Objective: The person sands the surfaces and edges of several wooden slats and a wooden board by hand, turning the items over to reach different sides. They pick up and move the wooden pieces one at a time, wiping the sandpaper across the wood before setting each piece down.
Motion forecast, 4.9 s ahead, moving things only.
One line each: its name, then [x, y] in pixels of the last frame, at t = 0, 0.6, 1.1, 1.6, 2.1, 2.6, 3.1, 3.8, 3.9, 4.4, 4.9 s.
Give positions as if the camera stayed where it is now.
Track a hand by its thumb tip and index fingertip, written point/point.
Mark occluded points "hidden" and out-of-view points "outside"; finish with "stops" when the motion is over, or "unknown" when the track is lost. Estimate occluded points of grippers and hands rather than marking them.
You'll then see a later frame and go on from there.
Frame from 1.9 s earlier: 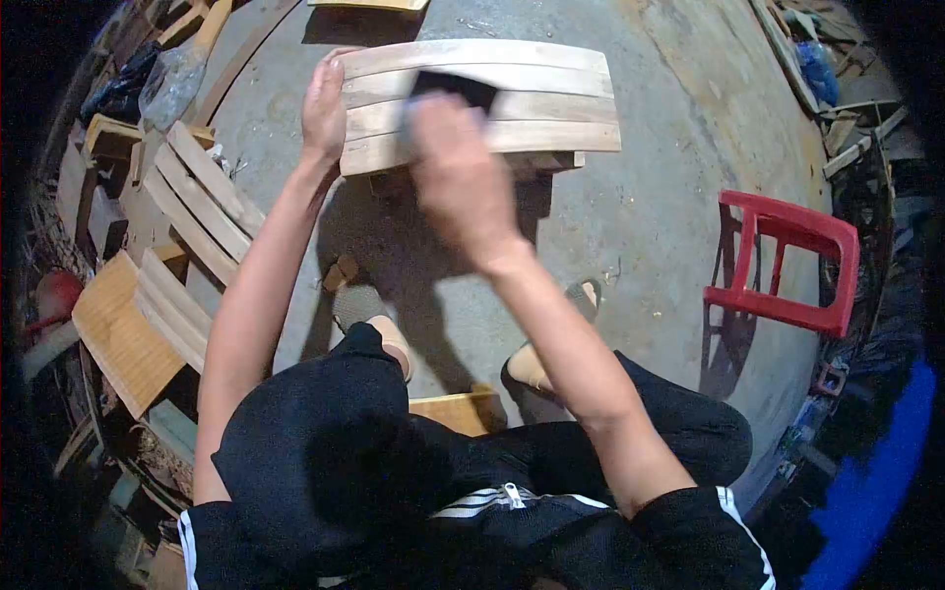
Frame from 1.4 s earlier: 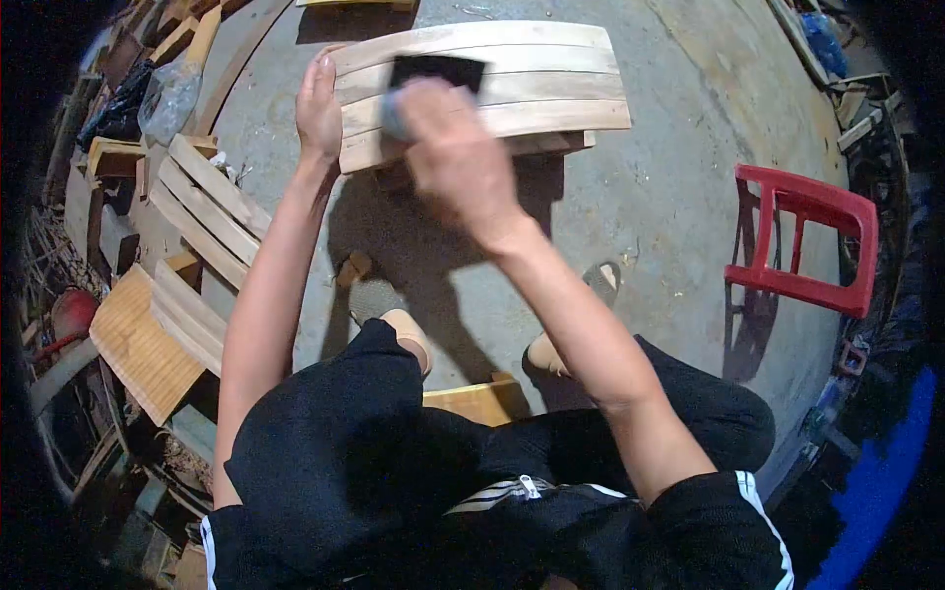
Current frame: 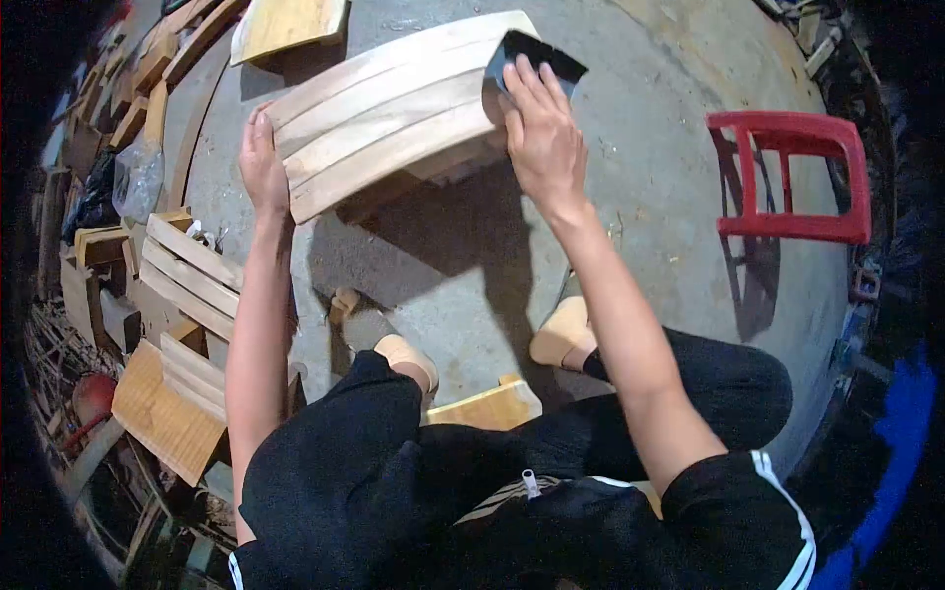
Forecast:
black sandpaper sheet: [532, 65] [553, 65] [664, 202] [701, 243] [686, 190] [690, 191] [691, 195] [690, 190] [690, 189] [727, 239] [711, 227]
wooden stool with four tight slats: [399, 112] [393, 118] [519, 148] [575, 147] [572, 137] stops
wooden stool with three spaced slats: [192, 274] [192, 274] [192, 274] [192, 274] [192, 274] [192, 274] [206, 279] [347, 181] [350, 179] [349, 158] [349, 158]
left hand: [262, 114]/[278, 102] [291, 183]/[312, 166] [404, 120]/[417, 118] [292, 225]/[282, 202] [252, 433]/[266, 419] [208, 327]/[172, 336] [205, 297]/[213, 297] [326, 182]/[308, 183] [342, 169]/[311, 153] [587, 104]/[604, 42] [635, 168]/[647, 123]
right hand: [507, 106]/[511, 69] [556, 65]/[538, 73] [660, 203]/[636, 195] [713, 236]/[696, 233] [663, 213]/[678, 188] [659, 219]/[672, 196] [664, 219]/[679, 196] [662, 215]/[676, 193] [663, 217]/[676, 193] [706, 244]/[700, 228] [686, 240]/[710, 223]

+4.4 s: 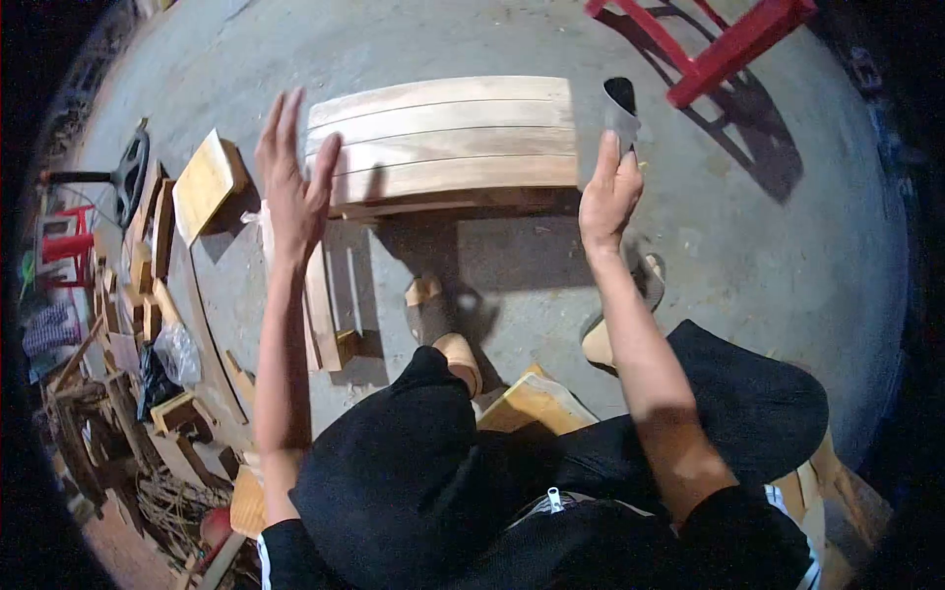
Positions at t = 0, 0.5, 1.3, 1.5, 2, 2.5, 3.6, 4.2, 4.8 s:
black sandpaper sheet: [620, 112] [587, 115] [591, 159] [544, 102] [527, 100] [526, 101] [524, 86] [297, 128] [609, 144]
wooden stool with four tight slats: [443, 139] [443, 139] [443, 139] [443, 139] [443, 139] [443, 139] [419, 140] [447, 132] [431, 138]
wooden stool with three spaced slats: [314, 302] [314, 302] [314, 302] [314, 302] [305, 282] [217, 408] [295, 267] stops
left hand: [335, 136]/[300, 89] [458, 127]/[443, 80] [451, 156]/[444, 110] [372, 239]/[364, 197] [271, 243]/[287, 269] [181, 402]/[197, 395] [331, 159]/[311, 138] [337, 202]/[330, 186] [309, 181]/[299, 165]
right hand: [594, 137]/[586, 124] [567, 150]/[582, 112] [574, 211]/[576, 167] [534, 155]/[526, 114] [519, 151]/[506, 116] [522, 152]/[506, 118] [509, 129]/[511, 92] [318, 179]/[315, 171] [599, 131]/[598, 141]

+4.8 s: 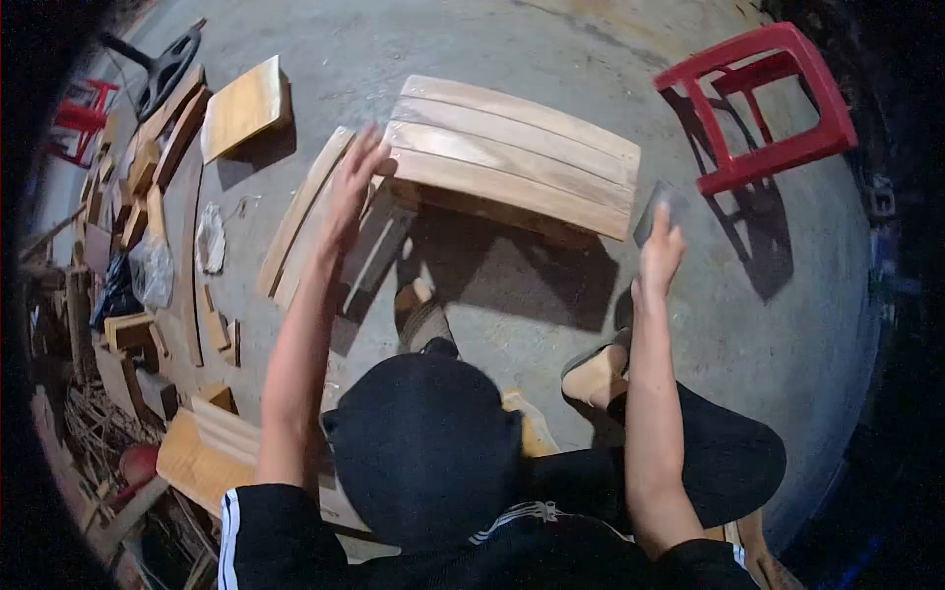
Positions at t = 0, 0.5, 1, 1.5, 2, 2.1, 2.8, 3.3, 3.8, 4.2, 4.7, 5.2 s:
black sandpaper sheet: [654, 212] [576, 291] [614, 248] [635, 224] [595, 166] [575, 152] [538, 175] stops
wooden stool with four tight slats: [514, 152] [513, 157] [237, 304] [238, 454] [234, 457] [234, 458] [229, 466] [232, 468] [230, 466] [229, 465] [236, 473] [243, 477]
left hand: [389, 145]/[374, 125] [574, 123]/[529, 117] [134, 240]/[152, 226] [198, 471]/[218, 465] [203, 474]/[221, 468] [201, 474]/[220, 469] [201, 477]/[218, 469] [205, 479]/[221, 473] [199, 466]/[190, 469] [200, 455]/[185, 450] [162, 419]/[150, 418] [160, 411]/[169, 418]
right hand: [652, 199]/[644, 206] [591, 273]/[580, 277] [608, 243]/[610, 259] [616, 228]/[629, 238] [586, 167]/[606, 164] [558, 162]/[578, 153] [524, 195]/[523, 173] stops

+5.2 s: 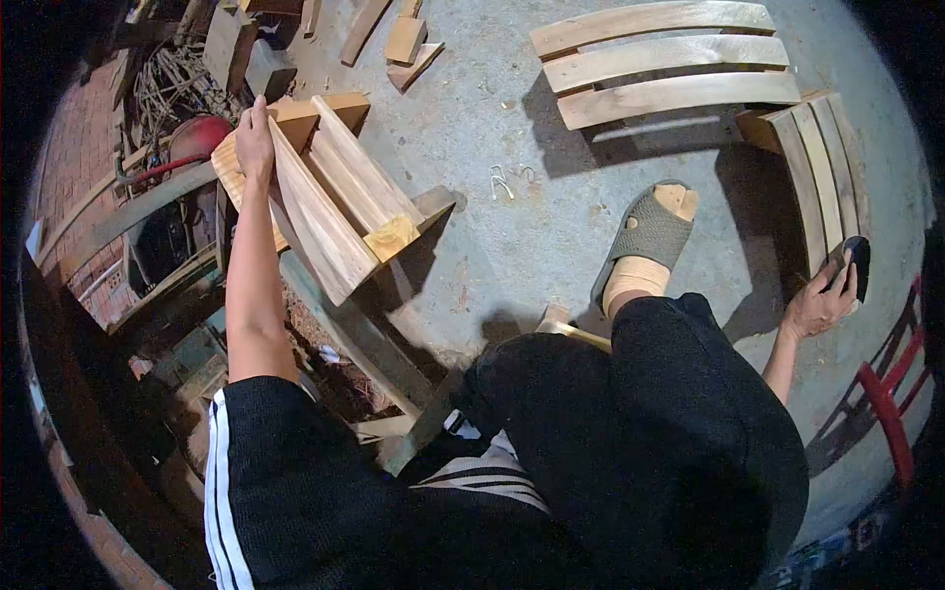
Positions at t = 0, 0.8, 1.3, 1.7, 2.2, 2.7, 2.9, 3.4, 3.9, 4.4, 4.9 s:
wooden stool with four tight slats: [313, 209] [318, 208] [314, 206] [315, 205] [315, 206] [317, 204] [316, 204] [317, 205] [313, 209] [346, 212] [346, 212]
left hand: [259, 97]/[266, 108] [263, 92]/[265, 104] [258, 98]/[265, 108] [256, 99]/[263, 106] [257, 99]/[262, 107] [255, 98]/[263, 104] [256, 99]/[263, 108] [254, 97]/[262, 105] [250, 119]/[248, 104] [299, 58]/[292, 33] [688, 56]/[723, 40]

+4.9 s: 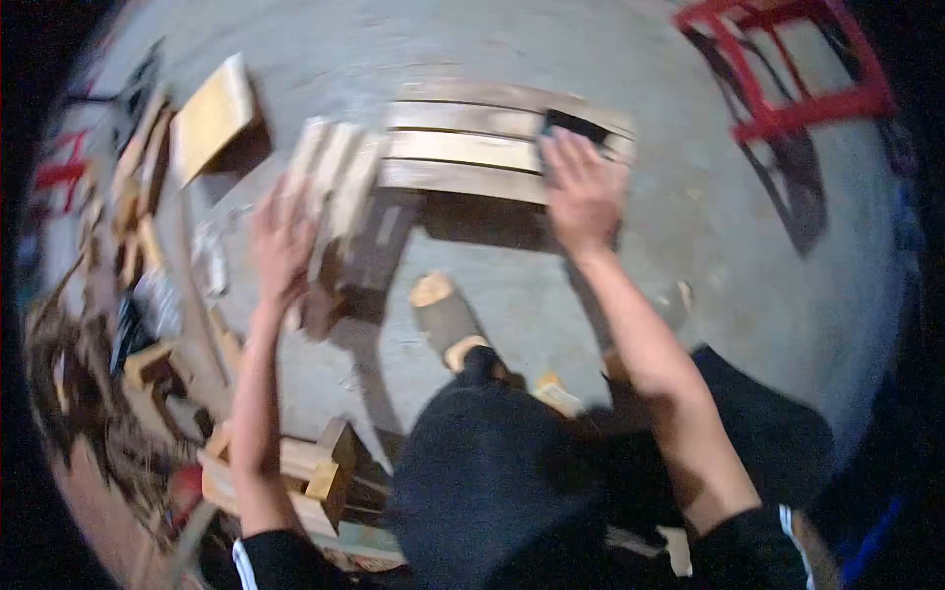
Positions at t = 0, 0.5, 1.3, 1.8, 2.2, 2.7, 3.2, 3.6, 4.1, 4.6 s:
black sandpaper sheet: [571, 136] [557, 132] [569, 139] [568, 137] [567, 136] [565, 135] [640, 142] [675, 183] [657, 177] hidden
wooden stool with three spaced slats: [328, 199] [326, 211] [315, 217] [317, 214] [325, 213] [296, 245] [431, 132] [535, 134] [520, 134] [501, 134]
left hand: [309, 228]/[307, 192] [284, 210]/[286, 220] [281, 205]/[281, 210] [279, 208]/[279, 217] [281, 207]/[280, 219] [249, 233]/[269, 253] [333, 67]/[323, 88] [561, 66]/[529, 64] [483, 38]/[478, 26] [369, 145]/[385, 136]
right hand: [551, 181]/[547, 141] [557, 177]/[537, 136] [546, 178]/[549, 139] [544, 181]/[547, 140] [544, 177]/[544, 139] [550, 179]/[543, 139] [620, 154]/[621, 144] [677, 174]/[656, 193] [654, 174]/[637, 185] [647, 160]/[622, 151]

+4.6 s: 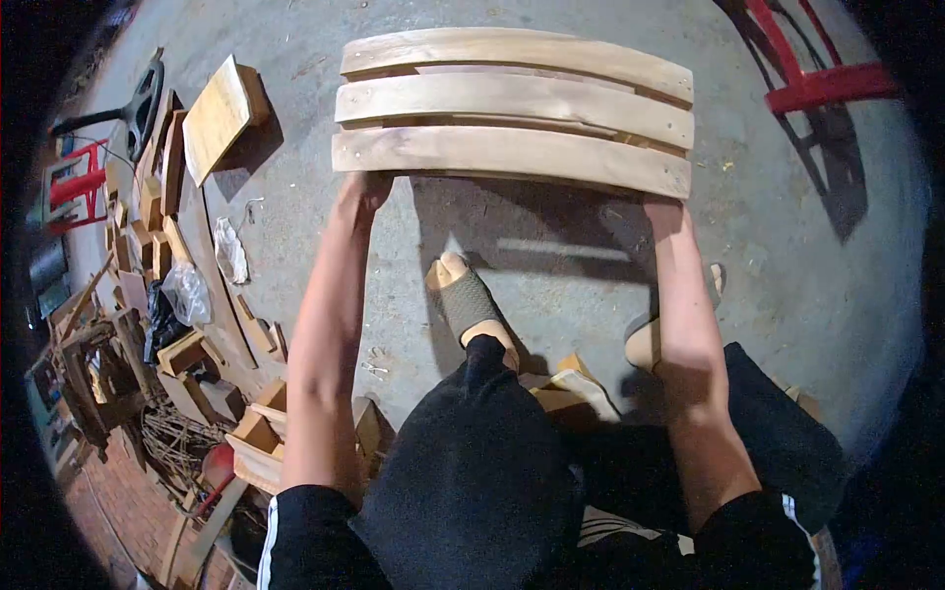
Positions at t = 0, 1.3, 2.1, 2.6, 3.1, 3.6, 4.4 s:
black sandpaper sheet: hidden [638, 148] [414, 107] stops
wooden stool with three spaced slats: [514, 106] [412, 181] [246, 502] [276, 501] stops
left hand: [371, 130]/[391, 117] [394, 146]/[373, 133] [230, 517]/[250, 506] [260, 515]/[282, 505] [263, 516]/[276, 506] [253, 510]/[245, 507] [255, 510]/[248, 505]
right hand: [672, 132]/[646, 121] [654, 120]/[646, 131] [449, 145]/[404, 126] [440, 143]/[400, 127] [442, 145]/[404, 125] [439, 147]/[406, 127] [447, 143]/[407, 123]

